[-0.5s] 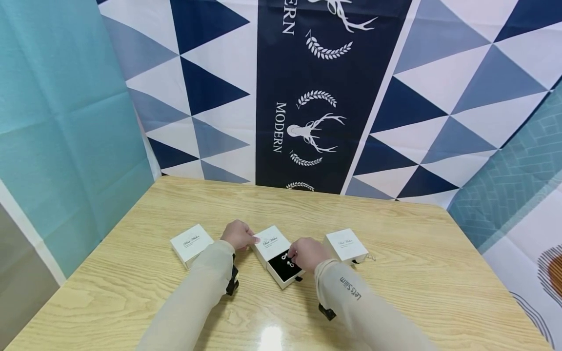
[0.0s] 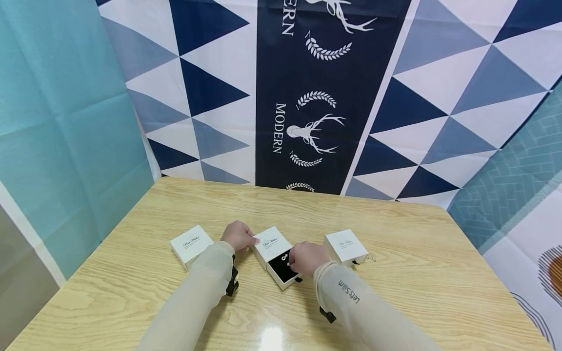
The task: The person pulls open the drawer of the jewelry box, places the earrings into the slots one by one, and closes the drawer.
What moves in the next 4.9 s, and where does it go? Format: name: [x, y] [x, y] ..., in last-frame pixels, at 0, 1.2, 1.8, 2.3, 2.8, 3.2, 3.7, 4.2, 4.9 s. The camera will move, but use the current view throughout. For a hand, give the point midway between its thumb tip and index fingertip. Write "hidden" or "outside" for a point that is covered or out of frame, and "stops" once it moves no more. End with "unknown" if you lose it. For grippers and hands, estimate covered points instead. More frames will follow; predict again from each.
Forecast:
right hand: [302, 268] [304, 265] [311, 273] [311, 288] [307, 282] [305, 280] [300, 279] [298, 275] [296, 271]

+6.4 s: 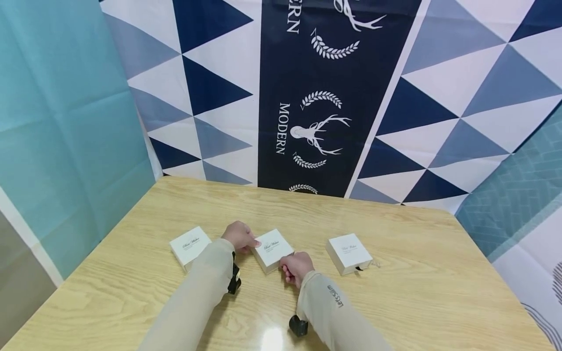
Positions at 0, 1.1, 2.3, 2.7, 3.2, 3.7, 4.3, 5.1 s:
left hand: [266, 244] [279, 229] [344, 245] stops
right hand: [291, 265] [367, 272] [375, 272] [371, 273] [371, 277] [371, 277] [373, 278] [376, 282]

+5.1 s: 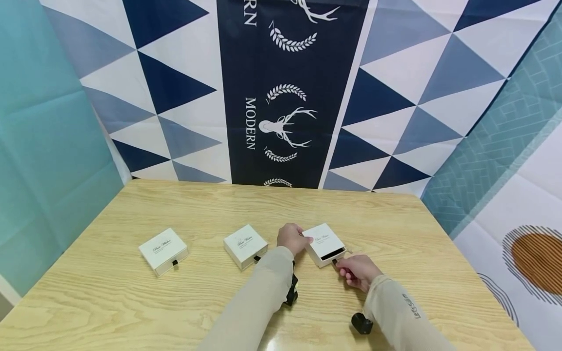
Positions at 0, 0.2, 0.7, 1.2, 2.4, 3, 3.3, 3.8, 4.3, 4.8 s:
white jewelry box with sliding drawer: [324, 244] [325, 245] [326, 246] [326, 248] [330, 253] stops
right hand: [347, 268] [347, 269] [349, 272] [353, 275] [360, 287] [361, 288] [368, 282] [373, 250] [368, 252] [362, 253]

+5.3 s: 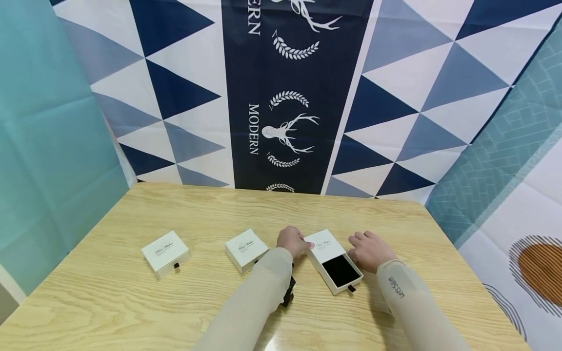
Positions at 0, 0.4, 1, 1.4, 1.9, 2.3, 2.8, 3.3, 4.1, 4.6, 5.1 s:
small silver earring: hidden hidden hidden hidden hidden hidden hidden hidden [351, 252] [338, 258] [333, 263]
right hand: [365, 260] [366, 258] [364, 259] [365, 259] [367, 260] [371, 258] [373, 258] [374, 258] [360, 255] [348, 259] [343, 264]

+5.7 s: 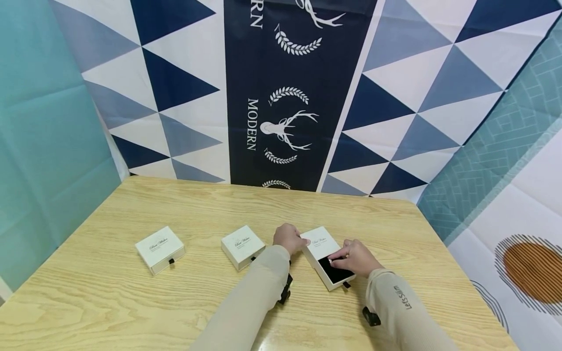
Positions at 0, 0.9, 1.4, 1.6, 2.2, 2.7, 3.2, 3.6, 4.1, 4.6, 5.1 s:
right hand: [339, 262] [341, 262] [338, 262] [338, 262] [338, 262] [337, 262] [358, 248] [364, 254] [356, 255] stops

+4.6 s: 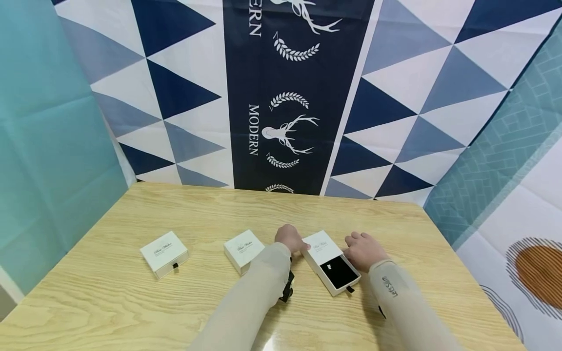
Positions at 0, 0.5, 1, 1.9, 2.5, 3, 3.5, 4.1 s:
small silver earring: hidden hidden hidden [361, 250] [352, 264] [339, 274] stops
right hand: [358, 257] [360, 258] [363, 256] [371, 250] [361, 263] [352, 274] stops

